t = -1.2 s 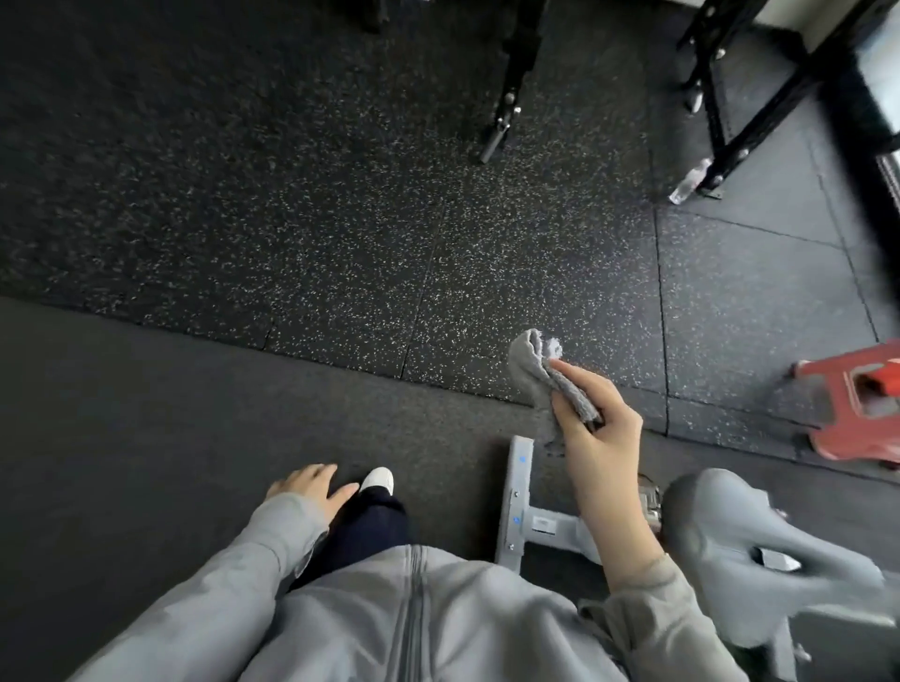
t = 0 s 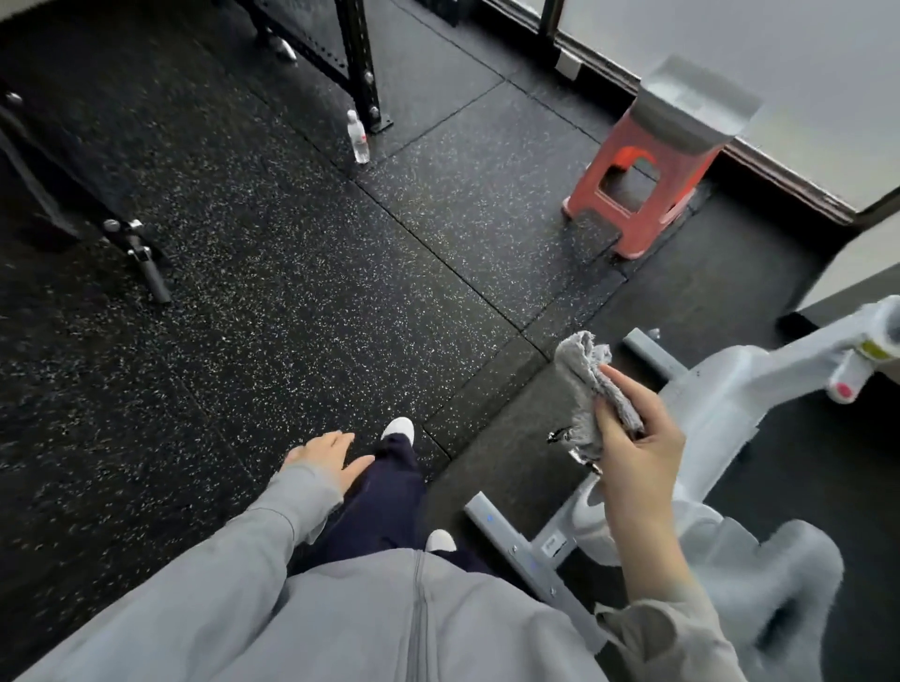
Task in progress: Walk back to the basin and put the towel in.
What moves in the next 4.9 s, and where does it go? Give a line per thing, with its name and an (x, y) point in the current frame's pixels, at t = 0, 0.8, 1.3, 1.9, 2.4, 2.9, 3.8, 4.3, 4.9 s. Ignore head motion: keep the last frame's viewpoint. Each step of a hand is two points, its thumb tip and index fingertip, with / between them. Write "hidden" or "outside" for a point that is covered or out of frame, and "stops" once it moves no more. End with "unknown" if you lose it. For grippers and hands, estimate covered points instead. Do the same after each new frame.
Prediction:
gray towel: (589, 389) (613, 109) (745, 40) outside outside outside outside outside outside
left hand: (368, 452)/(347, 428) (422, 225)/(409, 219) (542, 141)/(528, 137) (595, 70)/(585, 70) (617, 43)/(604, 45) outside outside outside outside
right hand: (593, 397)/(598, 366) (614, 126)/(627, 88) (743, 56)/(762, 19) outside outside outside outside outside outside

